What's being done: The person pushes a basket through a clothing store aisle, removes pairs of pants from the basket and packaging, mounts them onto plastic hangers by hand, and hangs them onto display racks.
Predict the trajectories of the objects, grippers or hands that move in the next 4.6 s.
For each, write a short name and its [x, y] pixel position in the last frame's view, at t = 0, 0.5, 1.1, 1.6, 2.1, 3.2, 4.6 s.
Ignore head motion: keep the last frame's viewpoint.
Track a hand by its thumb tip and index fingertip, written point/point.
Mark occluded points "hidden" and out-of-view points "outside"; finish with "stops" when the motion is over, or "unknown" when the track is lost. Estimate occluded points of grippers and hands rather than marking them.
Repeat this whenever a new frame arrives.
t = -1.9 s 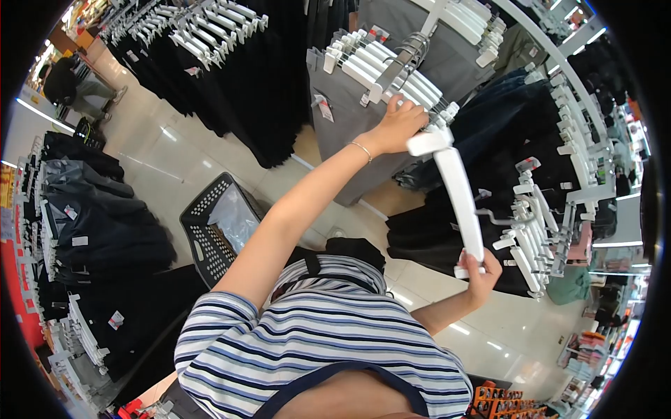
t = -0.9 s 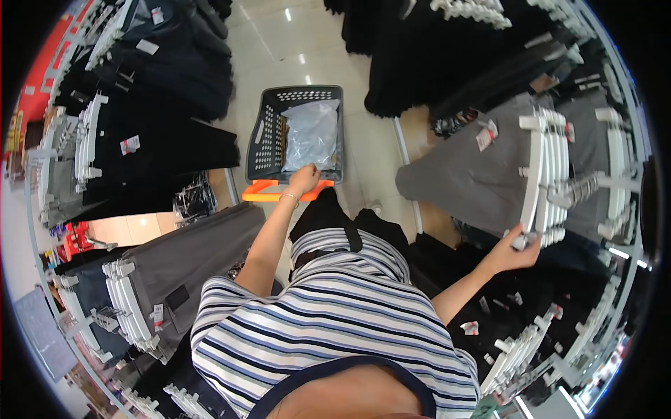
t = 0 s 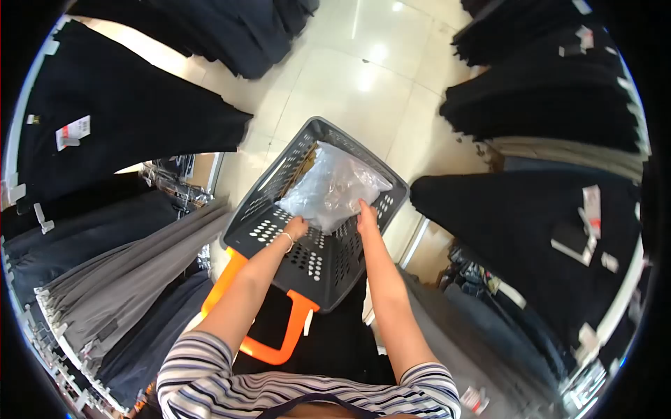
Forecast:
gray pants: hidden hidden [326, 180] [337, 184] [327, 298] outside outside
clear plastic garment bag with white paper: hidden hidden [334, 169] [336, 187] [320, 314] outside outside
crumpled translucent plastic bag: [333, 189] [322, 180] [315, 208] [306, 200] [294, 200] [313, 300] [313, 300]
left hand: [308, 220]/[302, 221] [314, 188]/[316, 198] [309, 237]/[306, 228] [301, 223]/[287, 220] [287, 235]/[255, 212] outside/[289, 412] outside
right hand: [358, 197]/[367, 198] [328, 196]/[328, 192] [343, 185]/[350, 168] [342, 218]/[345, 216] [352, 348]/[361, 340] outside outside

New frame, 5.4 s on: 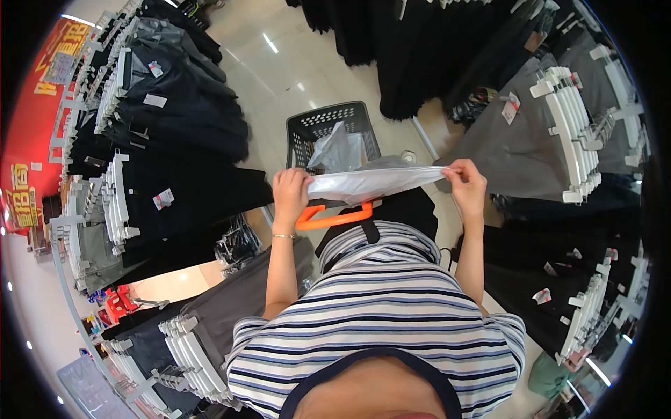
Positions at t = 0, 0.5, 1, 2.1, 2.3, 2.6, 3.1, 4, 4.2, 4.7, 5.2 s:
gray pants: [377, 184] [373, 178] [379, 182] [379, 193] [448, 191] [513, 217] [562, 257] [504, 233] [496, 166] [536, 166] [528, 187]
clear plastic garment bag with white paper: [372, 182] [383, 176] [392, 180] [397, 194] [355, 197] [348, 189] [348, 166] [372, 160] stops
left hand: [310, 178]/[307, 178] [331, 194]/[330, 192] [377, 217]/[377, 212] [334, 176]/[331, 184] [317, 187]/[312, 192] [305, 188]/[304, 195] [303, 178]/[289, 183] [452, 154]/[458, 152] [459, 140]/[466, 131] [498, 167]/[501, 148] [525, 196]/[521, 146]
right hand: [448, 169]/[453, 167] [392, 181]/[385, 172] [371, 200]/[367, 190] [402, 216]/[404, 206] [500, 189]/[503, 203] [565, 225]/[558, 234] [590, 247]/[590, 250] [575, 301]/[584, 291] [552, 249]/[561, 236] [545, 193]/[550, 180] [548, 209]/[546, 196]

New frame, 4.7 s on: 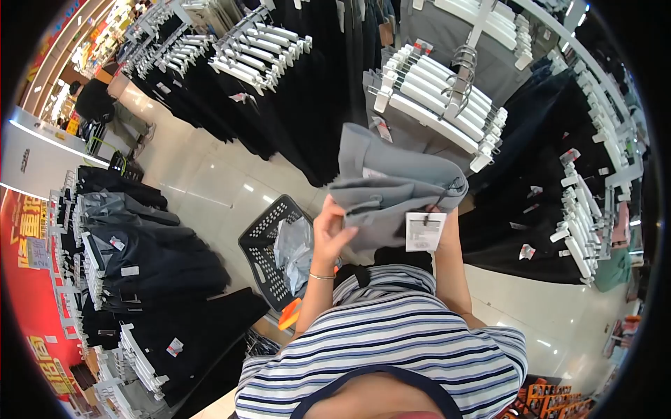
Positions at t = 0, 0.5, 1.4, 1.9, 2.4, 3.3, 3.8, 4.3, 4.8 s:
gray pants: [396, 191] [412, 204] [419, 223] [439, 178] [413, 206] [386, 223] [408, 199] [411, 194] [385, 205]
left hand: [354, 225]/[350, 205] [383, 237]/[356, 198] [399, 214]/[375, 183] [408, 222]/[401, 205] [406, 222]/[408, 211] [362, 191]/[362, 183] [360, 166]/[360, 160] [390, 168]/[387, 163] [376, 173]/[376, 165]
right hand: [421, 205]/[427, 183] [445, 207]/[439, 194] [458, 208]/[443, 195] [453, 206]/[452, 193] [434, 221]/[455, 180] [440, 205]/[444, 195] [471, 183]/[476, 185] [439, 191]/[442, 169] [396, 175]/[397, 167]

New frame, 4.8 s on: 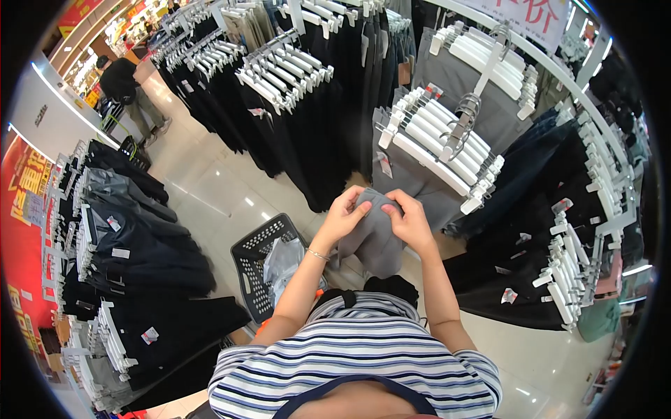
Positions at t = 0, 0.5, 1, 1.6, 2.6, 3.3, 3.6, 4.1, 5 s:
white plastic clip hanger: [430, 163] [435, 168] [423, 180] [420, 179] [418, 179] [419, 178] [415, 180] [419, 181] [423, 184]
gray pants: [374, 233] [366, 225] [374, 223] [367, 222] [362, 219] [361, 216] [359, 218] [357, 217] [349, 225]
left hand: [370, 203]/[372, 195] [368, 184]/[366, 178] [372, 186]/[370, 183] [360, 182]/[359, 178] [353, 179]/[354, 175] [353, 173]/[353, 170] [351, 176]/[351, 172] [350, 178]/[351, 173] [354, 186]/[352, 180]
right hand: [388, 207]/[390, 200] [388, 144]/[398, 139] [372, 162]/[378, 153] [370, 156]/[374, 151] [373, 150]/[374, 148] [372, 153]/[374, 151] [364, 160]/[369, 156] [366, 159]/[371, 157] [374, 159]/[376, 162]

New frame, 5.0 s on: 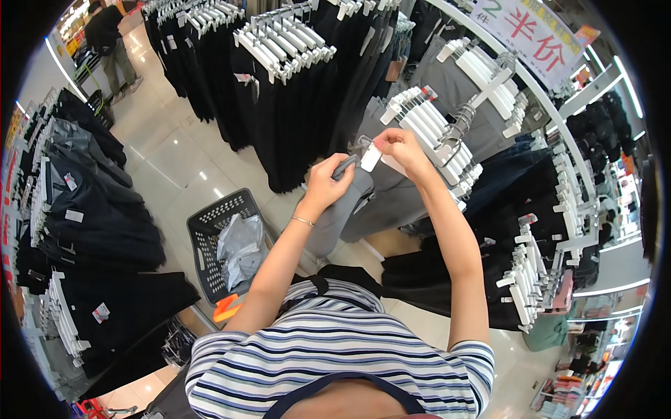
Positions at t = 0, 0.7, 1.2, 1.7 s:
gray pants: [341, 204] [347, 200] [346, 197] [346, 190]
left hand: [352, 166]/[350, 160] [351, 147]/[350, 144] [348, 148]/[347, 146] [346, 144]/[348, 144]
right hand: [375, 143]/[375, 146] [371, 136]/[371, 138] [366, 141]/[370, 139] [363, 188]/[382, 168]

